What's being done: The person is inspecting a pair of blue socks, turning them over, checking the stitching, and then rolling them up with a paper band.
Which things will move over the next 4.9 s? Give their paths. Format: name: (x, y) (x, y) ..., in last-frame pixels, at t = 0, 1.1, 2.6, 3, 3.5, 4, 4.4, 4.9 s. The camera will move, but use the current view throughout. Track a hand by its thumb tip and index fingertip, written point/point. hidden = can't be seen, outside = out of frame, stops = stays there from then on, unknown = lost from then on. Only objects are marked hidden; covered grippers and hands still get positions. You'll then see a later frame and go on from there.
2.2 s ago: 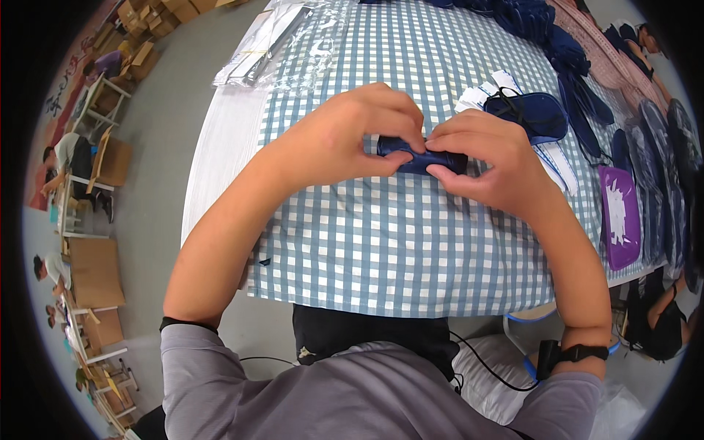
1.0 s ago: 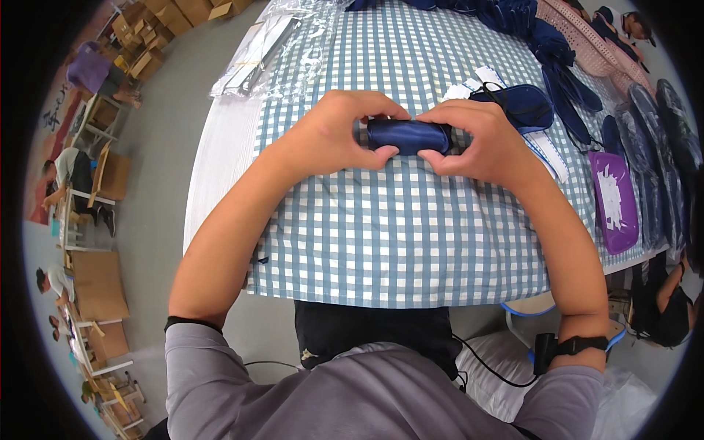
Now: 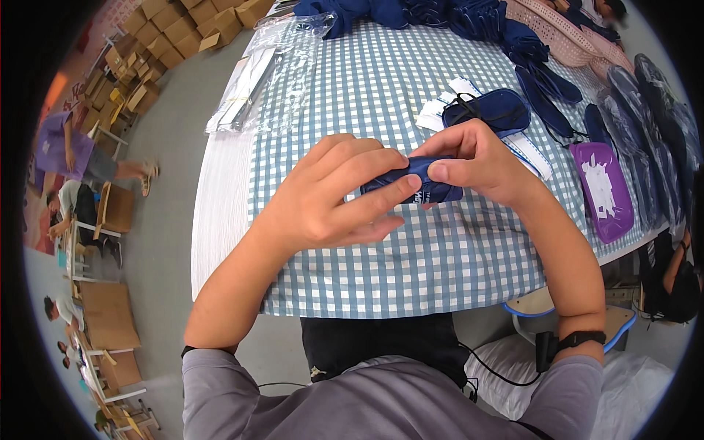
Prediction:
navy blue fabric roll: (414, 179) (403, 204) (547, 60) (557, 53) (450, 111) (424, 169) (437, 145) (437, 145)
white paper band with blue trim: hidden hidden (526, 159) (503, 109) (351, 76) (382, 197) (400, 174) (409, 173)
left hand: (377, 198)/(410, 183) (386, 213)/(389, 193) (515, 145)/(524, 132) (497, 104)/(495, 97) (285, 80)/(294, 78) (363, 128)/(395, 132) (390, 170)/(396, 130) (410, 182)/(409, 131)
right hand: (426, 174)/(404, 163) (411, 213)/(404, 194) (549, 67)/(552, 60) (556, 56)/(557, 49) (470, 109)/(439, 106) (441, 167)/(419, 145) (449, 141)/(431, 130) (449, 142)/(436, 133)

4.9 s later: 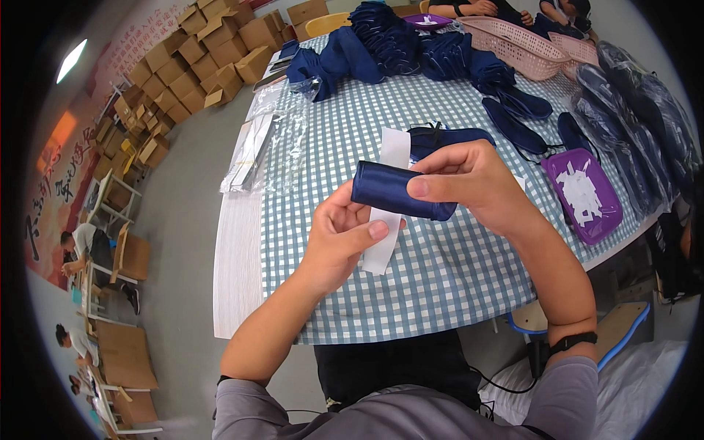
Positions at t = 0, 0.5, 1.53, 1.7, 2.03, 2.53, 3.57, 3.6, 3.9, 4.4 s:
navy blue fabric roll: (404, 190) (398, 206) (396, 208) (397, 208) (398, 210) (399, 207) (399, 209) (399, 209) (392, 200) (408, 205)
white paper band with blue trim: (386, 217) (387, 233) (389, 236) (391, 238) (394, 238) (392, 242) (391, 240) (390, 241) (389, 233) (397, 236)
left hand: (385, 224)/(385, 181) (381, 206)/(382, 185) (383, 206)/(387, 197) (384, 207)/(388, 197) (389, 208)/(390, 199) (388, 208)/(388, 192) (382, 210)/(385, 186) (382, 210)/(386, 187) (374, 203)/(380, 185) (390, 211)/(392, 186)
right hand: (409, 188)/(405, 180) (401, 202)/(419, 171) (398, 205)/(428, 188) (398, 205)/(430, 188) (398, 208)/(422, 179) (402, 219)/(389, 188) (402, 231)/(385, 199) (402, 230)/(385, 198) (407, 231)/(387, 191) (392, 291)/(384, 272)

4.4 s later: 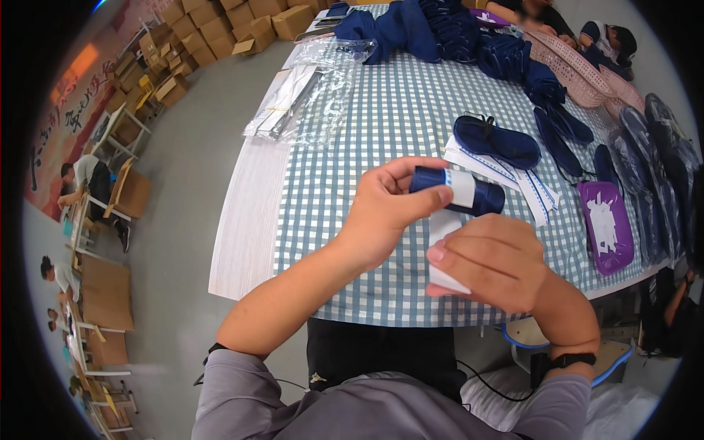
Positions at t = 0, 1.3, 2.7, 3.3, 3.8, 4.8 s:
navy blue fabric roll: (458, 190) (468, 224) (458, 229) (458, 233) (458, 233) (457, 227)
white paper band with blue trim: (445, 220) (478, 226) (457, 236) (462, 238) (459, 238) (457, 233)
left hand: (439, 192)/(443, 168) (438, 253)/(463, 203) (452, 258)/(457, 203) (451, 268)/(457, 207) (449, 269)/(456, 207) (450, 260)/(446, 200)
right hand: (430, 276)/(433, 255) (472, 186)/(469, 178) (455, 221)/(453, 202) (458, 227)/(460, 193) (455, 230)/(457, 194) (452, 228)/(452, 191)

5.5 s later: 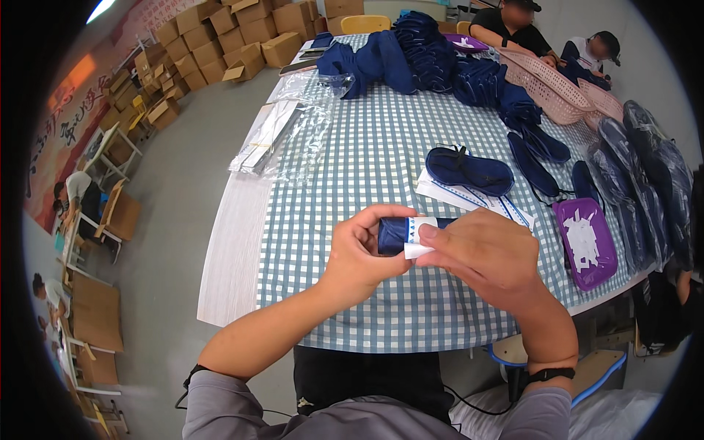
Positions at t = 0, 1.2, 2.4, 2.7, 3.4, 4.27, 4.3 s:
navy blue fabric roll: (421, 235) (435, 248) (433, 253) (432, 245) (428, 254) (436, 243) (432, 249)
white paper band with blue trim: (419, 236) (436, 248) (432, 254) (432, 247) (429, 255) (437, 245) (433, 251)
left hand: (410, 260)/(407, 212) (430, 265)/(426, 226) (428, 279)/(423, 232) (422, 266)/(422, 219) (408, 252)/(401, 187) (408, 255)/(381, 156) (402, 266)/(372, 161)
right hand: (422, 264)/(418, 239) (430, 246)/(427, 219) (430, 238)/(426, 219) (427, 230)/(427, 206) (421, 244)/(422, 193) (439, 240)/(505, 176) (439, 247)/(505, 177)

